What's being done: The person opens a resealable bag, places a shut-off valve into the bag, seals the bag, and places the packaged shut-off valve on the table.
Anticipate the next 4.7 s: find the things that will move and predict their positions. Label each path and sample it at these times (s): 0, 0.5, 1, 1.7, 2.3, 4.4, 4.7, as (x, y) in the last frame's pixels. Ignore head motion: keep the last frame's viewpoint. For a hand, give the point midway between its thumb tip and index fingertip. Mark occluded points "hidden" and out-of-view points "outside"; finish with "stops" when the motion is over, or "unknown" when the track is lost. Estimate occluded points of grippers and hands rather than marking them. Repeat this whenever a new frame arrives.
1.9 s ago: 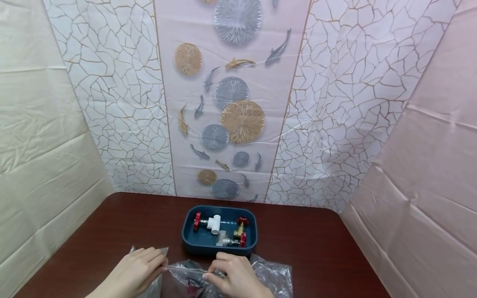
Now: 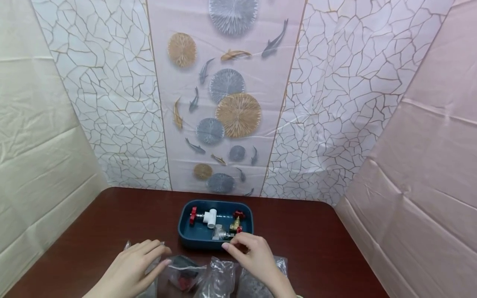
clear resealable plastic bag: (219, 279) (219, 279) (219, 279) (219, 279) (218, 276) (221, 256) (219, 257)
left hand: (177, 258) (192, 254) (199, 265) outside outside unknown
right hand: (231, 247) (239, 249) (237, 258) (227, 295) outside (225, 245) (228, 243)

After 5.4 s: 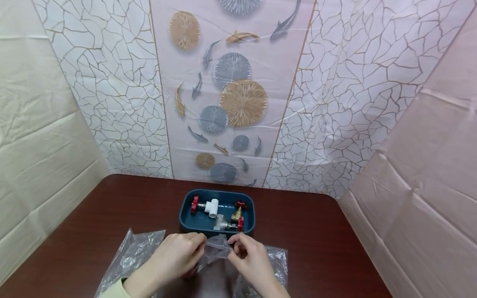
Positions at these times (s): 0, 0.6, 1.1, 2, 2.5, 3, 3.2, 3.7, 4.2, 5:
left hand: (209, 244) (213, 247) (213, 248) (217, 252) stops
right hand: (235, 246) (241, 221) (237, 204) (236, 216) (235, 217) (230, 209) (231, 207) (234, 197) (235, 199) (239, 213)

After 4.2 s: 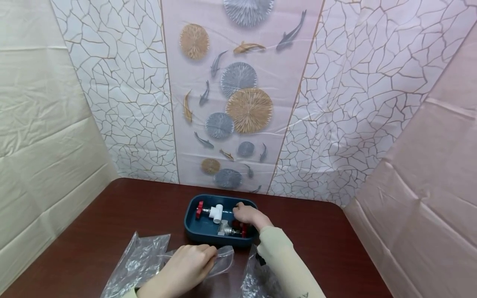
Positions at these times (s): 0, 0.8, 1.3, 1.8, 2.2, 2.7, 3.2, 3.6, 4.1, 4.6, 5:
clear resealable plastic bag: (220, 261) (220, 260) (220, 257) (221, 257) (221, 257) (220, 259) (221, 265) (219, 267) (218, 268) stops
brass shut-off valve with red handwheel: (238, 221) (237, 219) (236, 208) (236, 195) (230, 211) (230, 234) (228, 244) (228, 246) (226, 251) (225, 253) (223, 256)
left hand: (221, 258) (221, 257) (222, 252) (225, 253) (225, 251) (223, 249) (219, 244) (220, 241) (223, 242) (225, 244) (226, 248)
right hand: (239, 204) (243, 218) (241, 209) (238, 193) (233, 211) (233, 233) (231, 242) (230, 244) (227, 248) (225, 252) (225, 261)

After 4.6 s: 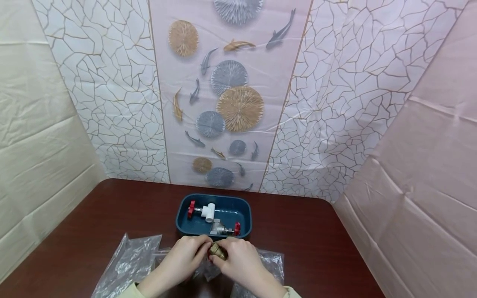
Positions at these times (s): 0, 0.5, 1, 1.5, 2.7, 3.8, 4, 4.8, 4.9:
clear resealable plastic bag: (209, 267) (208, 269) (211, 270) (215, 266) (217, 258) (217, 261) stops
brass shut-off valve with red handwheel: (217, 252) (216, 255) (216, 257) (216, 261) (218, 261) (216, 262) (217, 262) (218, 266) (217, 266)
left hand: (217, 243) (219, 247) (219, 251) (220, 261) (214, 241) (212, 256) unknown
right hand: (218, 251) (218, 260) (219, 261) (225, 248) (232, 238) (236, 244) (239, 245) (242, 251) (241, 251)

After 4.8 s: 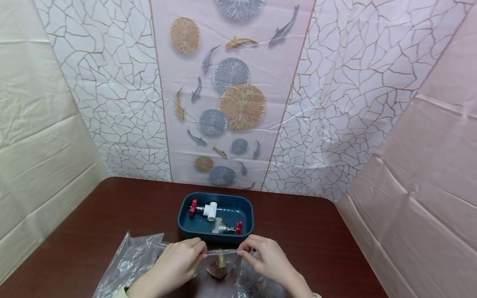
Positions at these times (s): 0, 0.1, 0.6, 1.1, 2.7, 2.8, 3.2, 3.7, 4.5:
right hand: (243, 251) (243, 251) (217, 252) (217, 252) unknown

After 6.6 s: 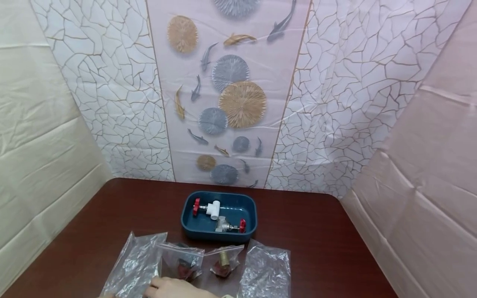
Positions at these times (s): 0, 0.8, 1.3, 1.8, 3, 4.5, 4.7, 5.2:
clear resealable plastic bag: (136, 264) (133, 257) (131, 253) (144, 242) (166, 218) (161, 217) stops

